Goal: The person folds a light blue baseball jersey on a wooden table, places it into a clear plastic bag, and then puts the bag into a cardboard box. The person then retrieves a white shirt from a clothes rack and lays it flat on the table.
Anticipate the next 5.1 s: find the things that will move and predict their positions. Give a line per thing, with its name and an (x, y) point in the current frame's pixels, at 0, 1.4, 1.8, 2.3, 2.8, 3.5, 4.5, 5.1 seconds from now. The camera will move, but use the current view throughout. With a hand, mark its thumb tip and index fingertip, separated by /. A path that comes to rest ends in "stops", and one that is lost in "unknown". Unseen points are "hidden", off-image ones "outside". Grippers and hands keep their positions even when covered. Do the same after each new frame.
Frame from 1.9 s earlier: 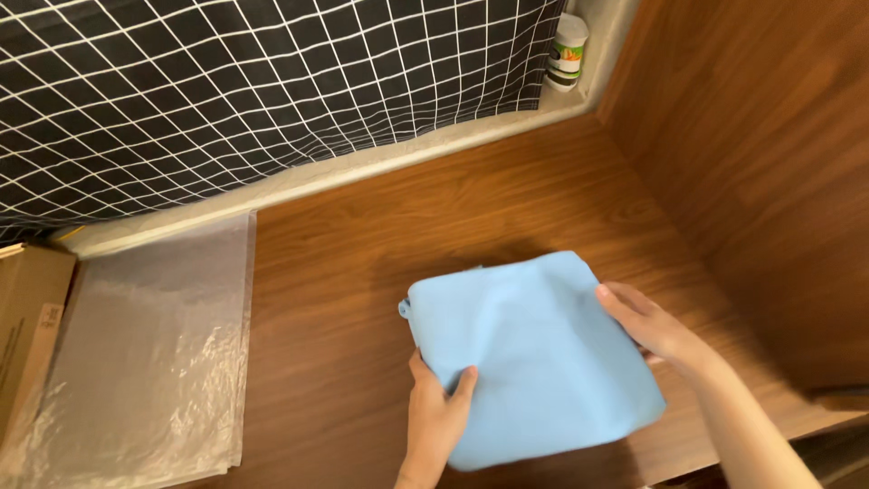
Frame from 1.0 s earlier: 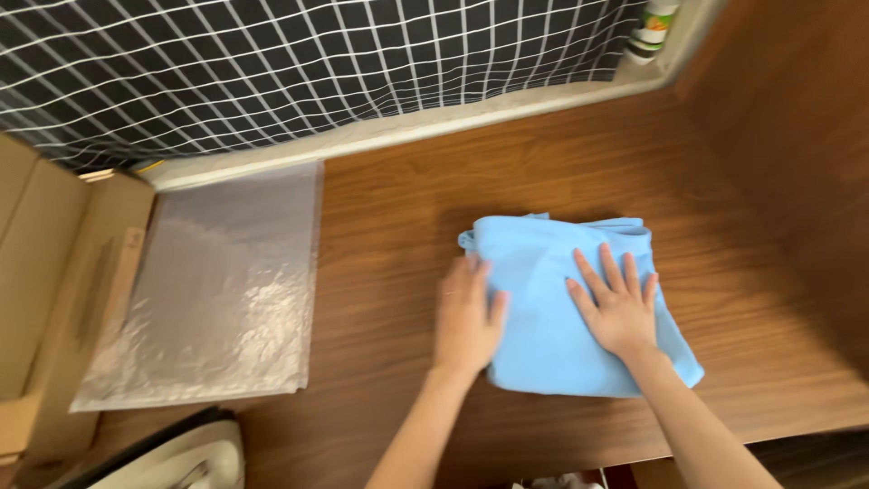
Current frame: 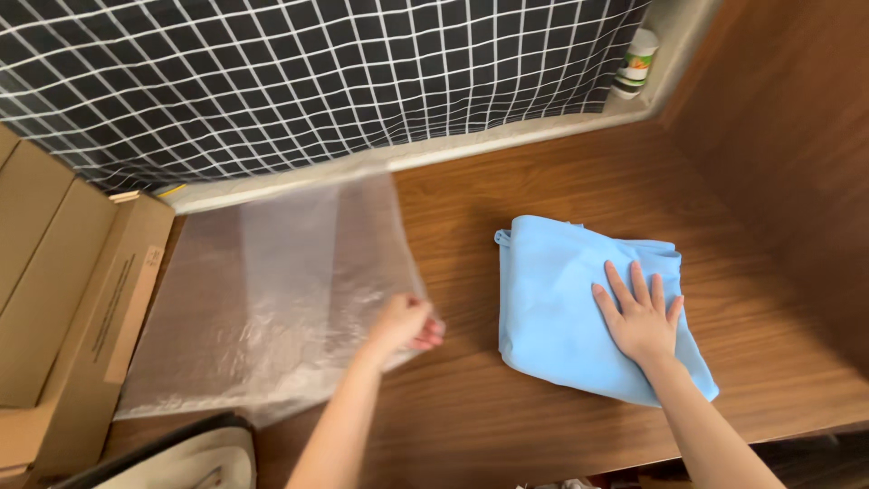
folded light blue jersey: (595, 310) (667, 249) stops
clear plastic zip bag: (333, 292) (410, 311) (402, 297) (427, 330) (450, 345) (440, 346) (427, 341) (414, 318)
left hand: (428, 306)/(428, 309) (498, 356)/(481, 300) (498, 324)/(464, 280) (499, 348)/(475, 309) (485, 266)/(462, 235) (478, 246)/(459, 236) (523, 313)/(519, 312) (507, 284)/(502, 282)
right hand: (595, 288)/(609, 269) (577, 268)/(606, 230) (509, 296)/(545, 263) (529, 285)/(551, 278) (514, 314)/(531, 286) (535, 317)/(534, 309) (531, 323)/(533, 316) (552, 339)/(552, 323)

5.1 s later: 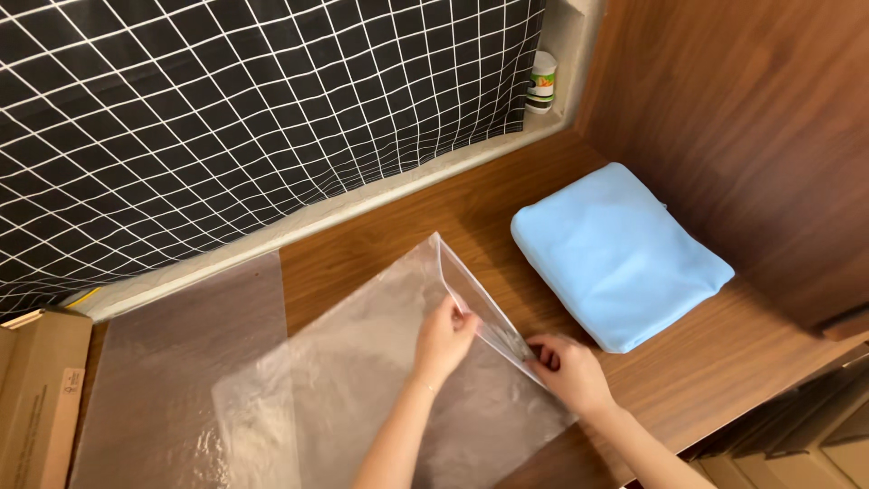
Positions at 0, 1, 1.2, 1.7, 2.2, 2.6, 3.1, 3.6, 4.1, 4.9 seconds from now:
folded light blue jersey: (618, 255) (618, 255) (618, 255) (598, 266) (600, 327) (577, 344) (555, 356) (539, 371) (540, 375) (563, 356)
clear plastic zip bag: (387, 380) (392, 343) (395, 340) (395, 342) (385, 341) (368, 356) (371, 322) (383, 306) (381, 308) (483, 253)
left hand: (474, 320)/(468, 320) (518, 362)/(510, 344) (519, 361)/(519, 336) (544, 359)/(519, 344) (505, 347)/(509, 313) (482, 310)/(464, 287) (488, 282)/(484, 286) (533, 264)/(529, 270) (523, 253)/(529, 260) (458, 348)/(462, 317)
right hand: (530, 364)/(526, 347) (577, 364)/(568, 342) (656, 352)/(620, 289) (588, 332)/(574, 306) (556, 404)/(518, 373) (566, 283)/(588, 255) (548, 307)/(551, 305) (539, 308)/(550, 319) (533, 322)/(526, 302) (614, 346)/(618, 322)

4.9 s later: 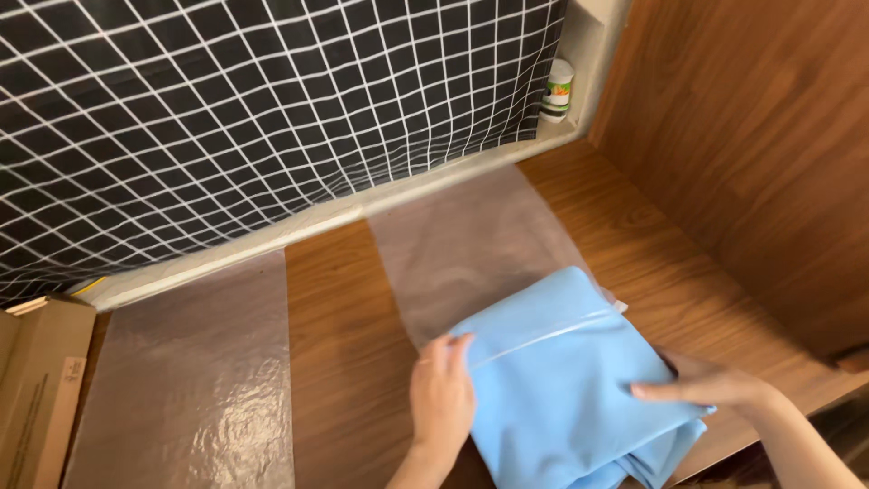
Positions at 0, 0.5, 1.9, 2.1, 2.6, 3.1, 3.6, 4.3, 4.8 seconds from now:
folded light blue jersey: (570, 383) (516, 337) (434, 253) (434, 253) (434, 253) (449, 280) (465, 307) (484, 351) (484, 351)
clear plastic zip bag: (492, 272) (483, 272) (458, 301) (464, 310) (465, 332) (484, 345) (489, 347) (491, 354) (486, 337)
left hand: (462, 368)/(467, 336) (435, 376)/(434, 353) (393, 455)/(407, 412) (409, 480)/(427, 431) outside/(431, 472) (415, 429)/(397, 382) (414, 443)/(434, 427) (462, 414)/(424, 397) (470, 323)/(447, 289)
right hand: (625, 377)/(629, 349) (585, 337)/(568, 338) (482, 320)/(488, 299) (601, 399)/(593, 377) (588, 354)/(592, 329) (570, 345)/(564, 303) (594, 350)/(573, 346) (561, 334)/(573, 286) (478, 314)/(456, 283)

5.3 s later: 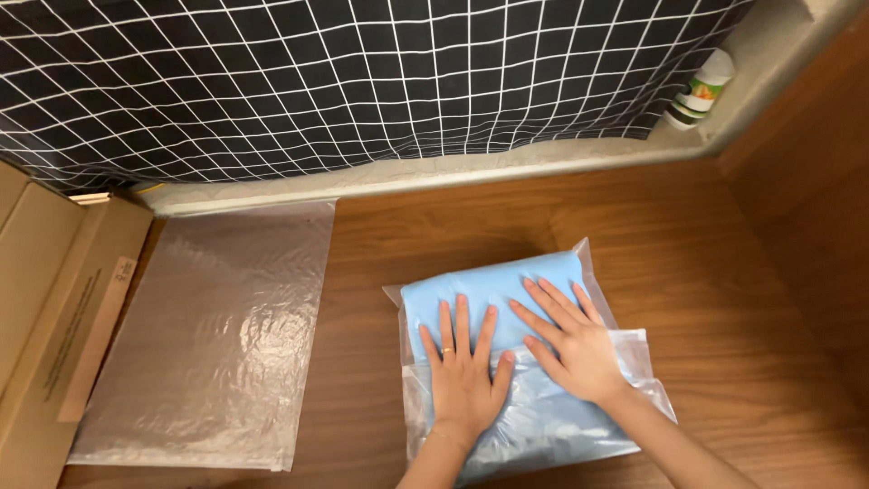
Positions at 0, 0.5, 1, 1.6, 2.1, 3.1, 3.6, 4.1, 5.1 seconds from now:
folded light blue jersey: (511, 360) (516, 366) (593, 359) (662, 355) stops
clear plastic zip bag: (519, 364) (530, 382) (609, 373) (658, 368) stops
left hand: (510, 356)/(494, 310) (433, 401)/(400, 366) (520, 377)/(501, 352) (546, 406)/(542, 372) outside outside outside outside unknown
right hand: (527, 340)/(512, 306) (644, 376)/(634, 366) (737, 390)/(731, 405) outside outside unknown

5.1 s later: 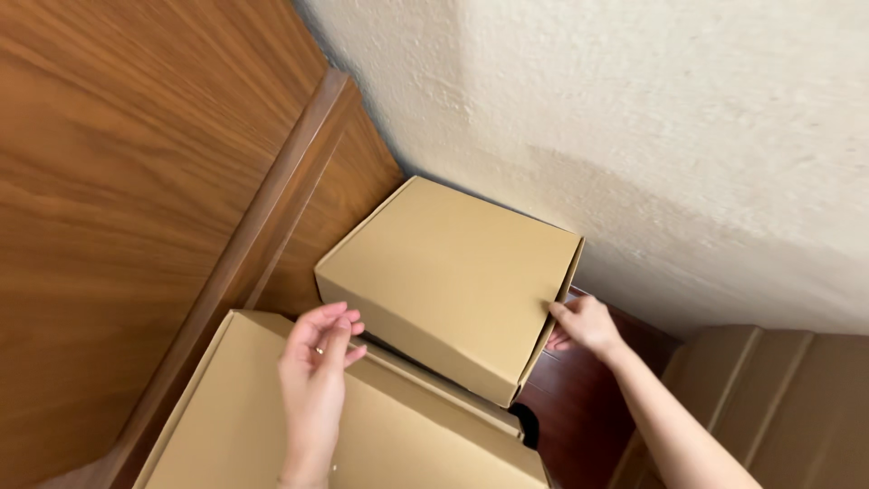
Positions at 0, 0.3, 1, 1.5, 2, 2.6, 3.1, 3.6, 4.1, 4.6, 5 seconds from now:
brown cardboard box with hinged lid: (451, 283) (437, 283) (581, 173) (417, 286) (280, 481) outside outside outside outside outside outside
left hand: (343, 320)/(347, 309) (328, 305)/(309, 293) (386, 271)/(411, 264) (173, 445)/(211, 393) outside outside outside outside outside outside outside
right hand: (550, 307)/(550, 331) (555, 312)/(549, 333) (743, 249)/(727, 257) (598, 322)/(588, 336) (433, 412)/(448, 436) outside outside outside outside/(8, 396) outside/(19, 420) (17, 372)/(26, 387)

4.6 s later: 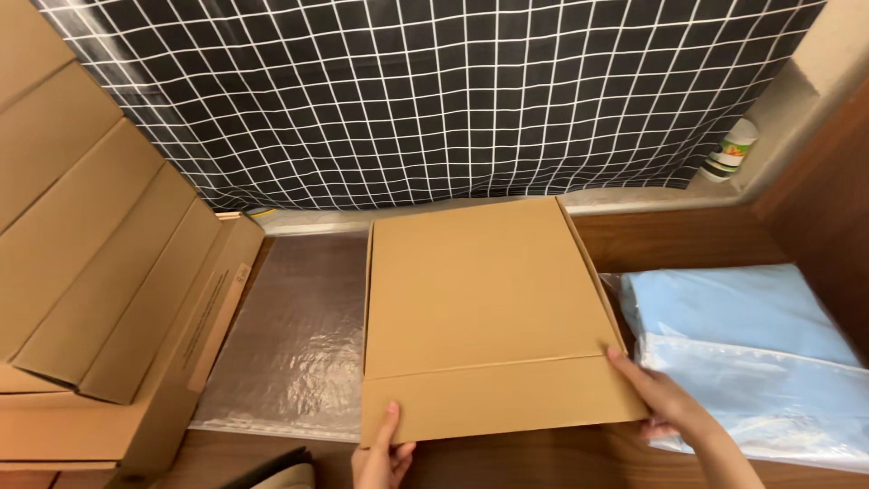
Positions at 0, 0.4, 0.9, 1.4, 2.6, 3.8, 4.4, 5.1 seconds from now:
folded light blue jersey: (744, 356) (744, 356) (744, 356) (744, 356) (744, 356) (767, 349) (646, 240) (468, 346)
clear plastic zip bag: (747, 365) (747, 365) (747, 365) (747, 365) (747, 365) (777, 356) (662, 238) (477, 343)
brown cardboard box with hinged lid: (489, 315) (480, 311) (473, 309) (458, 272) (453, 233) stops
left hand: (397, 405)/(395, 418) (362, 396)/(361, 401) (271, 233)/(300, 234) (369, 159)/(352, 138) (636, 337)/(608, 294) (728, 280)/(679, 291) (553, 228)/(518, 213) (414, 324)/(391, 312)
right hand: (611, 347)/(619, 387) (655, 351)/(635, 361) (645, 226)/(652, 192) (607, 250)/(623, 220) (841, 411)/(835, 407) (835, 353)/(836, 361) (704, 267)/(734, 235) (507, 324)/(554, 294)

